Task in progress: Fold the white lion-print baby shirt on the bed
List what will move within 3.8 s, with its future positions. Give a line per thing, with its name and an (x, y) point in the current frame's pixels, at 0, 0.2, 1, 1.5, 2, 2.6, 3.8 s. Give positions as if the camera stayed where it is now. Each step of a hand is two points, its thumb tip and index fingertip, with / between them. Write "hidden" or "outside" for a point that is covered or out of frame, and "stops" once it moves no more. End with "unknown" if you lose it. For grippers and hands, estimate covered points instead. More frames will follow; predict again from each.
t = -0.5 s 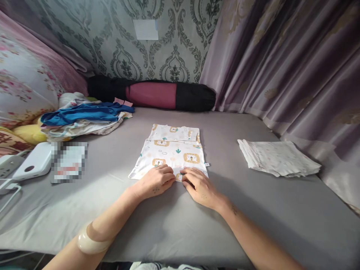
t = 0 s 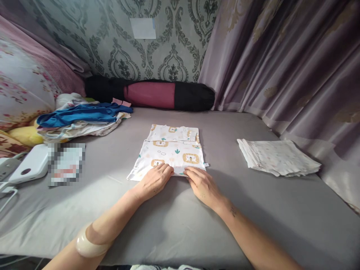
white lion-print baby shirt: (172, 151) (171, 151) (173, 153) (172, 157) (174, 151) (175, 145) (176, 143)
left hand: (173, 174)/(171, 176) (175, 179)/(171, 177) (131, 174)/(150, 165) (130, 178)/(145, 173) (143, 152)/(140, 157) (147, 137)/(149, 139) (149, 133)/(149, 133)
right hand: (189, 177)/(181, 174) (193, 173)/(185, 171) (207, 177)/(188, 171) (209, 184)/(192, 183) (205, 155)/(203, 155) (203, 140)/(201, 139) (202, 135)/(202, 135)

